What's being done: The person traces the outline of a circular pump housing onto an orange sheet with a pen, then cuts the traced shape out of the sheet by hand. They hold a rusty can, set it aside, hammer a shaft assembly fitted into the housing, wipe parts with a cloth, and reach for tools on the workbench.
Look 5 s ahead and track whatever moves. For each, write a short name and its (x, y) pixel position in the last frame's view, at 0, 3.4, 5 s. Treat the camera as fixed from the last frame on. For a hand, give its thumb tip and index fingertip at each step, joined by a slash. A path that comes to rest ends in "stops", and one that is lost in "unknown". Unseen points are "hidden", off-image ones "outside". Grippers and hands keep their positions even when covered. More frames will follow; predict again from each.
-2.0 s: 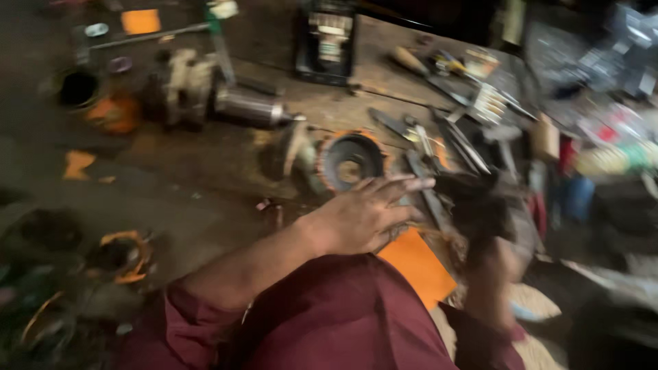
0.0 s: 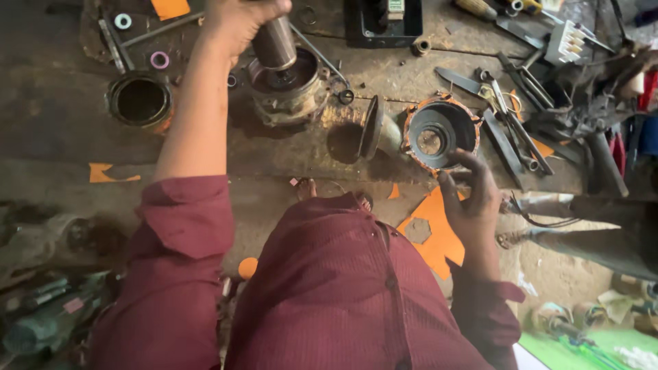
right hand: (443, 176)/(460, 153) (461, 189)/(465, 176) (485, 204)/(486, 192)

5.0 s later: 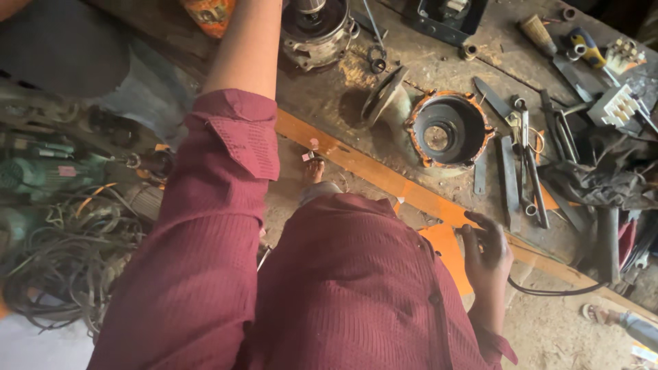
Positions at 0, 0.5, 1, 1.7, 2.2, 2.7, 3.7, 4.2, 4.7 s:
metal rotor shaft assembly with end cover: hidden hidden outside outside outside (538, 43) (506, 102) (514, 106) (513, 94)
right hand: (467, 227)/(473, 216) (466, 231)/(473, 221) (428, 165)/(436, 145) (332, 21)/(345, 14) (339, 2)/outside (503, 56)/(518, 30) (493, 102)/(498, 99) (504, 112)/(507, 104) (501, 123)/(510, 114)

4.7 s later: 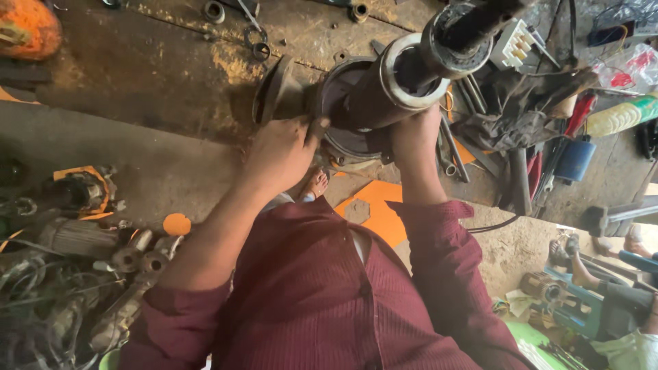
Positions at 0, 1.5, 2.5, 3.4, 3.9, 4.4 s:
metal rotor shaft assembly with end cover: (391, 84) (341, 85) (346, 58) stops
round pump housing with orange gasket: (339, 128) (304, 128) (322, 110) stops
wooden-handled hammer: (519, 177) (519, 177) (524, 161) (462, 161) (500, 158) (451, 184)
dark greasy cloth: (514, 118) (514, 118) (514, 118) (449, 162) (474, 170) (107, 118)
left hand: (324, 125)/(313, 133) (261, 79)/(263, 46) (272, 103)/(255, 75) (298, 125)/(291, 112) (467, 213)/(447, 190) (34, 48)/outside
right hand: (402, 91)/(410, 76) (378, 119)/(364, 113) (508, 176)/(535, 170) (454, 188)/(463, 170) (456, 188)/(502, 169) (438, 206)/(449, 192)

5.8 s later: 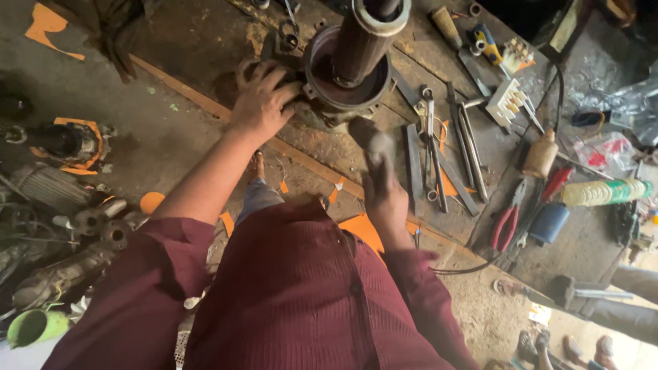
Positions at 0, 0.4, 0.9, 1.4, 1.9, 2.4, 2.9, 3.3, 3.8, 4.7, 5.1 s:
metal rotor shaft assembly with end cover: (360, 46) (360, 46) (360, 46) (377, 53) (391, 77) (385, 67) (399, 88) (401, 93) (399, 94) (403, 100) (405, 104)
round pump housing with orange gasket: (331, 103) (331, 103) (331, 103) (332, 96) (356, 122) (352, 114) (354, 131) (353, 134) (355, 136) stops
wooden-handled hammer: (377, 159) (400, 171) (349, 200) (331, 175) (408, 213) (367, 186) (312, 164) (321, 159) (288, 174) (309, 176) (311, 187)
left hand: (305, 107)/(306, 85) (287, 65)/(286, 43) (294, 76)/(296, 45) (269, 104)/(299, 70) (338, 170)/(341, 159) (313, 78)/(317, 61) (330, 81)/(330, 77) (333, 85)/(332, 81) stops
right hand: (369, 177)/(392, 152) (389, 196)/(410, 172) (351, 202)/(356, 183) (327, 187)/(338, 167) (382, 232)/(414, 221) (356, 213)/(367, 198) (308, 193)/(313, 164) (309, 191)/(320, 163) (291, 208)/(290, 174) (315, 190)/(315, 160) (313, 197)/(319, 168)

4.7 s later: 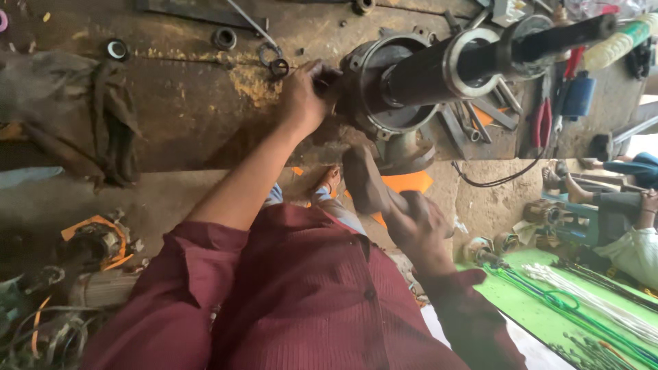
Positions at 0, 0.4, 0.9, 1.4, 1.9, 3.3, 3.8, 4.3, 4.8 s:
metal rotor shaft assembly with end cover: (437, 74) (436, 75) (418, 76) (381, 72) (377, 54) (373, 48) (373, 48) (379, 36) (385, 20)
round pump housing with orange gasket: (394, 123) (395, 125) (393, 114) (368, 120) (385, 115) (377, 110) (377, 110) (373, 106) (376, 96)
wooden-handled hammer: (378, 190) (378, 194) (403, 192) (481, 185) (475, 137) (530, 98) (507, 98) (451, 142) (416, 152)
left hand: (344, 83)/(338, 77) (344, 85)/(337, 79) (341, 95)/(329, 74) (418, 161)/(426, 139) (366, 174)/(371, 162) (356, 136)/(347, 126) (354, 135)/(346, 126) (327, 98)/(309, 79) (318, 90)/(308, 81)
right hand: (387, 198)/(379, 176) (383, 200)/(378, 176) (403, 220)/(413, 194) (472, 214)/(492, 191) (476, 169)/(487, 139) (493, 141)/(505, 111) (470, 136)/(490, 110) (453, 165)/(462, 138) (433, 171)/(427, 159)

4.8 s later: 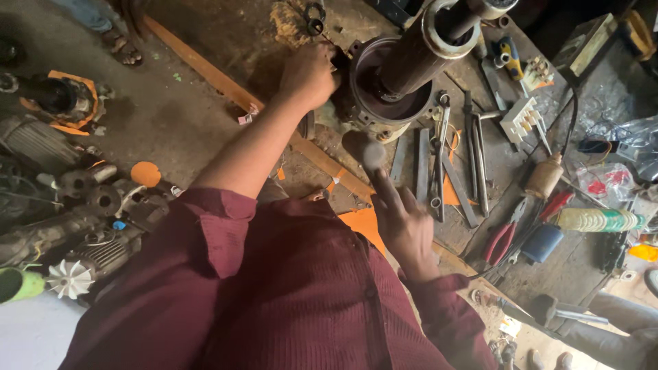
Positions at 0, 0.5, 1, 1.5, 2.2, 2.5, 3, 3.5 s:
metal rotor shaft assembly with end cover: (416, 57) (396, 65) (370, 74) (328, 78) (328, 93) (334, 88) (320, 82) (384, 71)
round pump housing with orange gasket: (375, 113) (366, 117) (344, 122) (334, 110) (337, 113) (340, 112) (334, 132) (388, 125)
wooden-handled hammer: (375, 170) (394, 195) (452, 192) (423, 164) (418, 135) (436, 137) (449, 143) (443, 147)
left hand: (333, 72)/(331, 61) (327, 93)/(307, 69) (321, 44)/(331, 26) (343, 50)/(360, 35) (337, 56)/(355, 52) (341, 53)/(356, 50) (330, 28)/(333, 27) (330, 52)/outside
right hand: (380, 199)/(380, 180) (390, 217)/(401, 195) (434, 221)/(456, 206) (414, 202)/(432, 180) (414, 168)/(429, 146) (418, 173)/(444, 150) (431, 166)/(454, 140) (411, 175)/(435, 163)

